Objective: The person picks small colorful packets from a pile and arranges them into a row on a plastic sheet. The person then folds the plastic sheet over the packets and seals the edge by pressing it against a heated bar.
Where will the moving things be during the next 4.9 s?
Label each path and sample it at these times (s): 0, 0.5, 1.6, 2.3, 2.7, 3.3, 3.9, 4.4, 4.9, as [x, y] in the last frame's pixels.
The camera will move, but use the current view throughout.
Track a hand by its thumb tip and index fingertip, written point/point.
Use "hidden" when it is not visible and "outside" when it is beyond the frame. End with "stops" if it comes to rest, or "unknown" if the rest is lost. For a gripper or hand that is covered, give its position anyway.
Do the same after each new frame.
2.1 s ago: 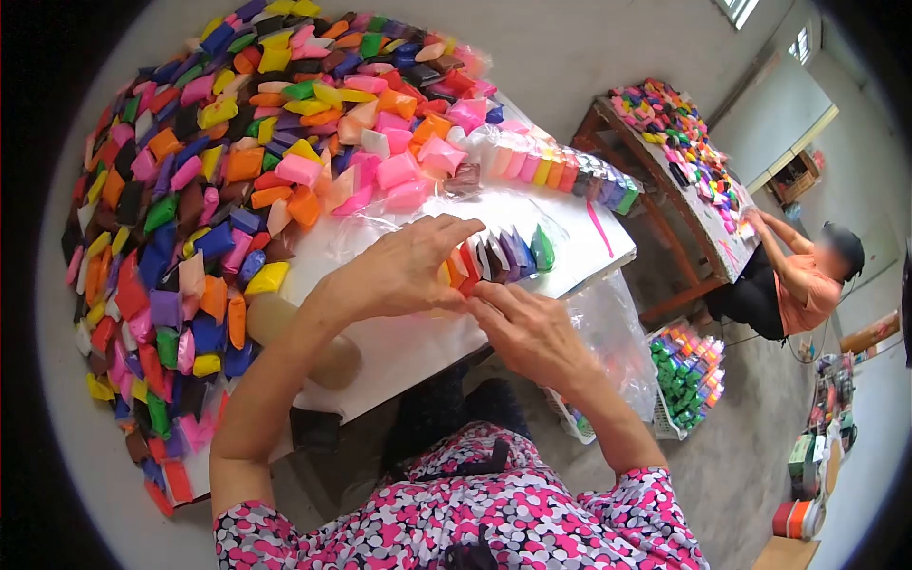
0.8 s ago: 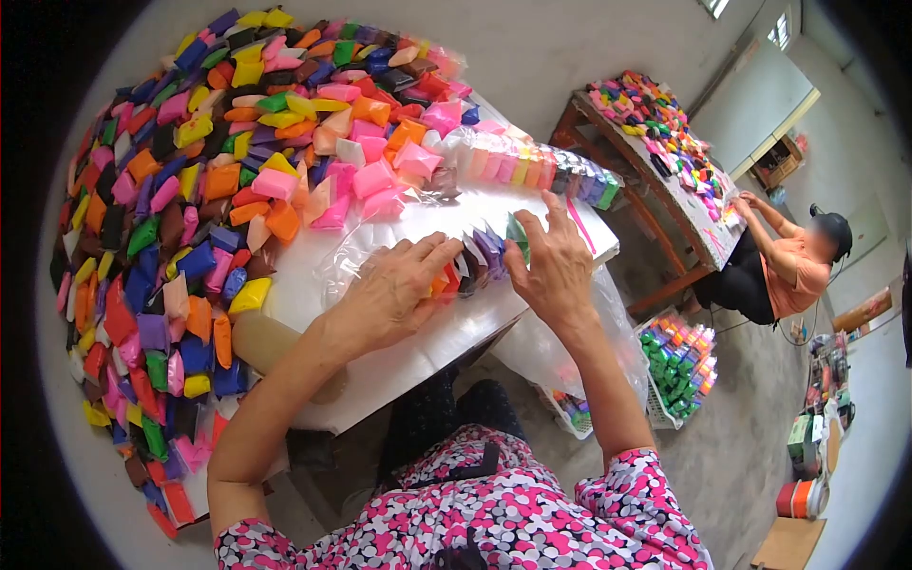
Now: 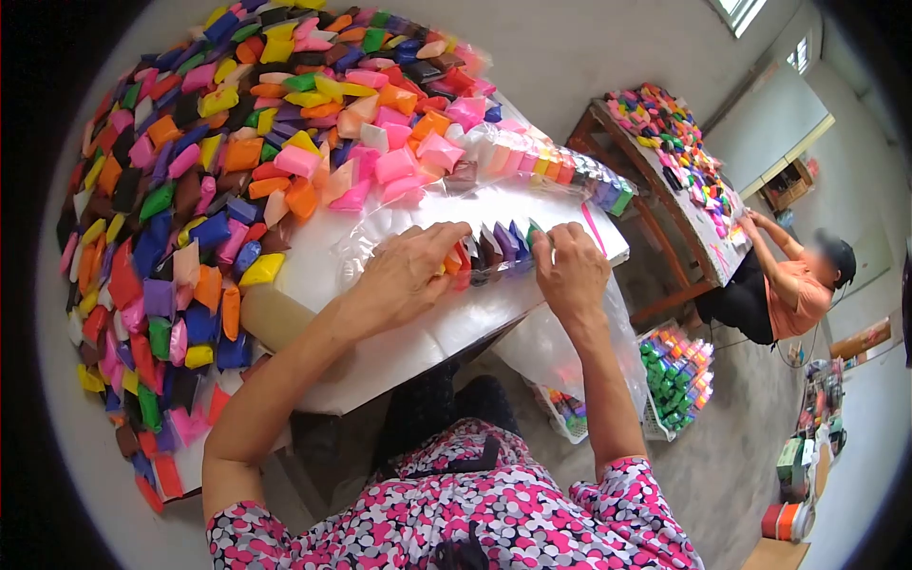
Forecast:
row of colorful packets in clear plastic wrap: [463, 262] [462, 261] [462, 262] [455, 259] [451, 256] [438, 263] [434, 262] [431, 261] [439, 260]
left hand: [444, 276]/[463, 230] [448, 273]/[465, 229] [448, 270]/[467, 231] [443, 275]/[447, 191] [445, 276]/[455, 194] [395, 290]/[406, 241] [401, 289]/[409, 233] [333, 298]/[301, 201] [372, 279]/[357, 212]
right hand: [538, 236]/[551, 242] [547, 232]/[566, 227] [507, 262]/[517, 246] [457, 284]/[444, 240] [450, 271]/[434, 249] [449, 269]/[437, 246] [428, 284]/[418, 251] [422, 280]/[411, 252] [431, 286]/[421, 255]

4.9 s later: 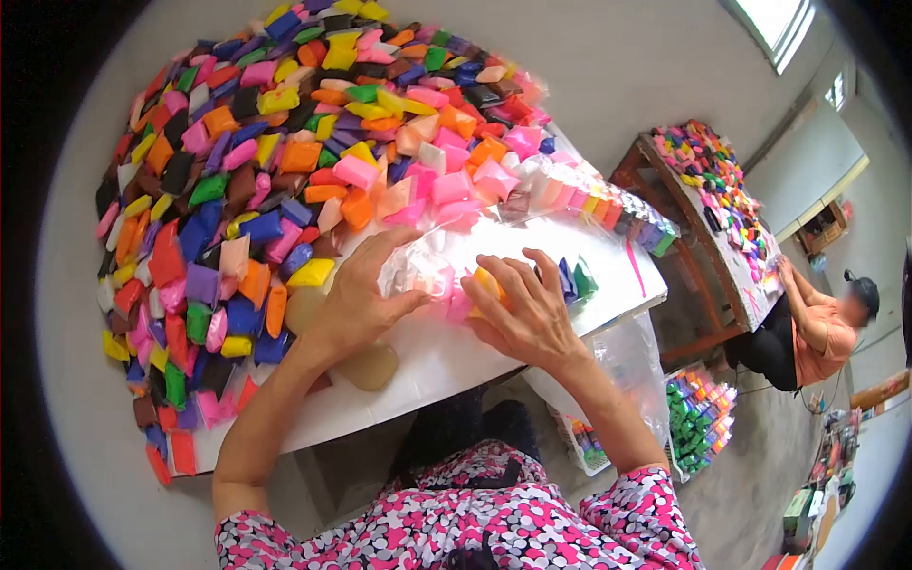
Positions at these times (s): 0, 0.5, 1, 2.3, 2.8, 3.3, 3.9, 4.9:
row of colorful packets in clear plastic wrap: [492, 288] [500, 288] [500, 289] [494, 279] [493, 270] [497, 268] [500, 269] [489, 265]
left hand: [424, 299]/[416, 232] [393, 248]/[398, 237] [366, 237]/[383, 251] [413, 292]/[400, 260] [423, 256]/[401, 258] [514, 308]/[541, 242] [508, 302]/[525, 240] [537, 304]/[555, 246]
right hand: [480, 312]/[475, 282] [606, 233]/[615, 189] [628, 226]/[616, 235] [558, 292]/[575, 229] [560, 275]/[571, 240] [554, 272]/[574, 228] [562, 270]/[581, 233] [588, 244]/[597, 220]

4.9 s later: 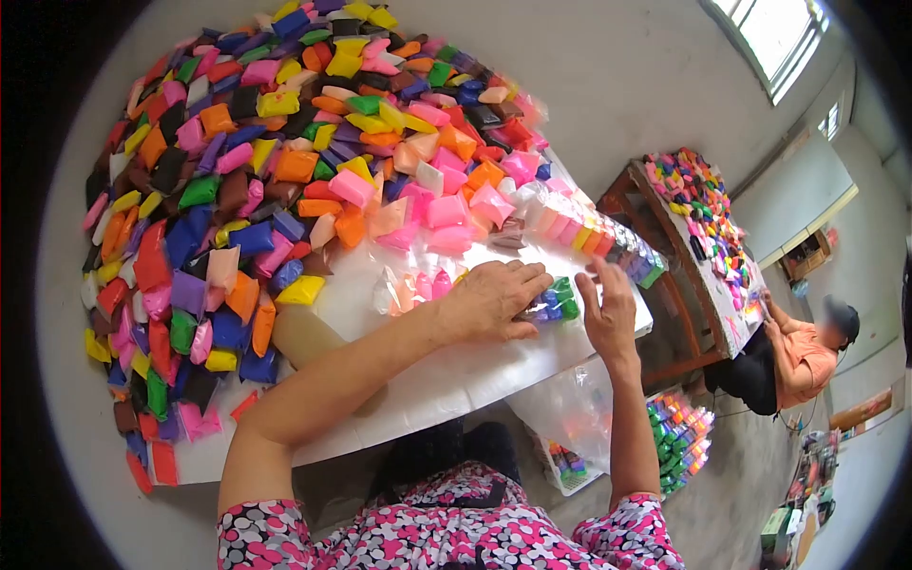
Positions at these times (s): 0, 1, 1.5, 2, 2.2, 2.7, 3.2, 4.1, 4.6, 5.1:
left hand: [527, 334]/[548, 278] [525, 318]/[546, 290] [530, 316]/[534, 300] [504, 317]/[514, 295] [502, 316]/[502, 296] [446, 296]/[455, 235] [447, 287]/[443, 286] [420, 310]/[413, 308] [427, 325]/[424, 291] [490, 344]/[532, 281]
right hand: [581, 278]/[591, 253] [521, 252]/[527, 251] [527, 249]/[528, 248] [518, 278]/[518, 267] [513, 290]/[517, 275] [514, 290]/[521, 287] [517, 290]/[523, 284] [520, 306]/[526, 298] [519, 330]/[511, 307] [607, 291]/[603, 249]

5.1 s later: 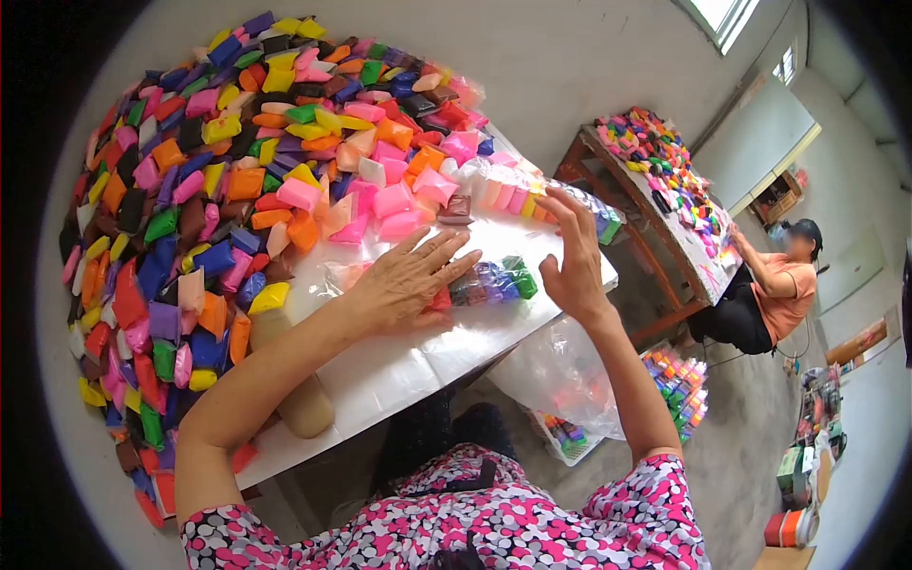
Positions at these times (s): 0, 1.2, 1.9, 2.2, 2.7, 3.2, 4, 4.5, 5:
row of colorful packets in clear plastic wrap: [435, 285] [438, 287] [424, 285] [441, 313] [449, 317] [454, 306] [446, 318] [439, 315] [444, 310]
left hand: [449, 320]/[478, 251] [443, 318]/[458, 250] [372, 304]/[359, 265] [376, 356]/[373, 296] [368, 358]/[366, 304] [441, 339]/[453, 261] [334, 290]/[333, 212] [353, 353]/[347, 308] [349, 330]/[365, 303]
right hand: [555, 248]/[541, 207] [479, 281]/[489, 234] [474, 294]/[483, 253] [508, 331]/[509, 280] [527, 339]/[525, 284] [530, 330]/[533, 291] [538, 333]/[567, 253] [431, 343]/[431, 277] [407, 349]/[393, 272]

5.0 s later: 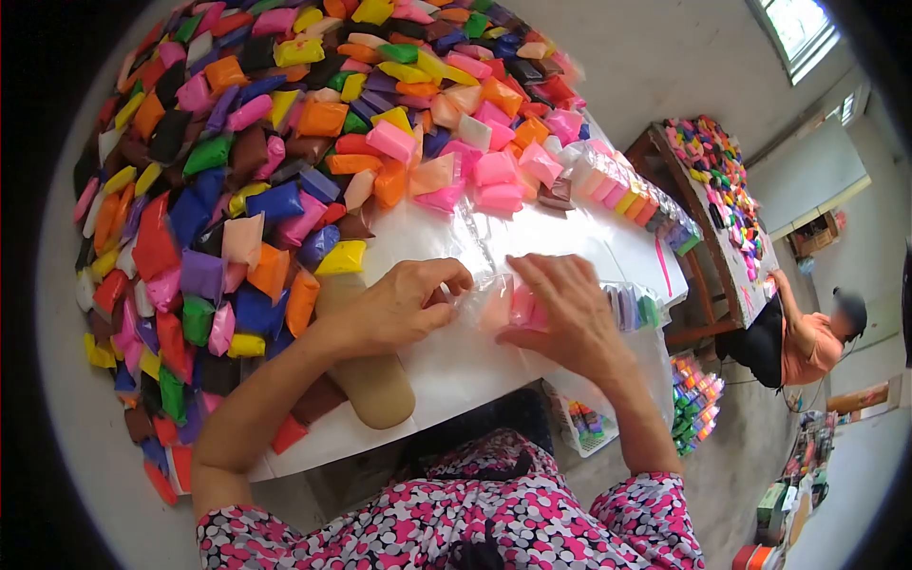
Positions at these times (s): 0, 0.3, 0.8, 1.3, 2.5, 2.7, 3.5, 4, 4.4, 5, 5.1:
row of colorful packets in clear plastic wrap: [556, 305] [555, 307] [567, 300] [565, 299] [569, 295] [570, 298] [552, 290] [557, 289] [557, 290] [543, 289] [543, 288]
left hand: [449, 312]/[466, 283] [458, 315]/[462, 293] [468, 305]/[475, 281] [460, 290]/[460, 279] [455, 311]/[483, 267] [461, 314]/[486, 287] [471, 328]/[470, 292] [484, 302]/[460, 302] [474, 294]/[459, 308] [503, 336]/[485, 277] [499, 334]/[481, 277]
right hand: [506, 339]/[513, 257] [496, 340]/[501, 262] [499, 331]/[523, 269] [502, 329]/[522, 273] [519, 319]/[529, 269] [518, 329]/[524, 276] [514, 332]/[504, 273] [518, 327]/[503, 275] [517, 332]/[514, 271] [583, 313]/[593, 258] [586, 318]/[597, 262]

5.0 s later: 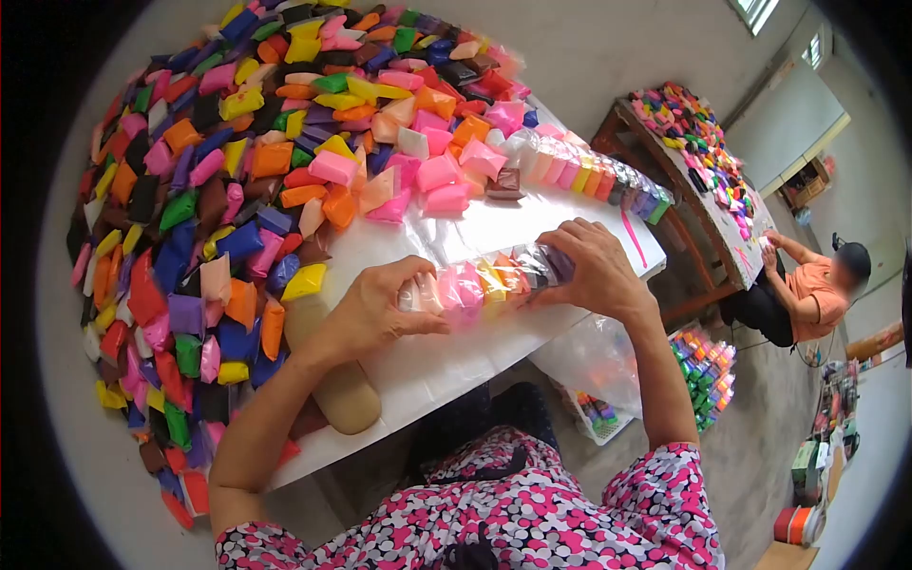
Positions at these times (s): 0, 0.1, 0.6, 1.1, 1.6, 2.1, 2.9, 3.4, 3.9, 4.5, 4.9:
row of colorful packets in clear plastic wrap: [493, 281] [493, 280] [497, 283] [493, 284] [502, 283] [507, 276] [508, 279] [524, 290] [533, 273] [514, 279] [495, 272]
left hand: [450, 332]/[431, 278] [447, 331]/[427, 278] [443, 335]/[440, 273] [412, 285]/[401, 257] [416, 268]/[407, 230] [467, 320]/[446, 246] [416, 291]/[397, 282] [431, 339]/[413, 311] [361, 337]/[355, 308] [197, 430]/[197, 404] [336, 339]/[330, 294]
right hand: [540, 298]/[543, 241] [544, 302]/[548, 244] [558, 302]/[550, 242] [572, 240]/[583, 227] [554, 276]/[555, 230] [549, 295]/[556, 242] [557, 298]/[580, 263] [585, 298]/[576, 239] [587, 289]/[577, 238] [532, 296]/[504, 240] [460, 294]/[449, 244]

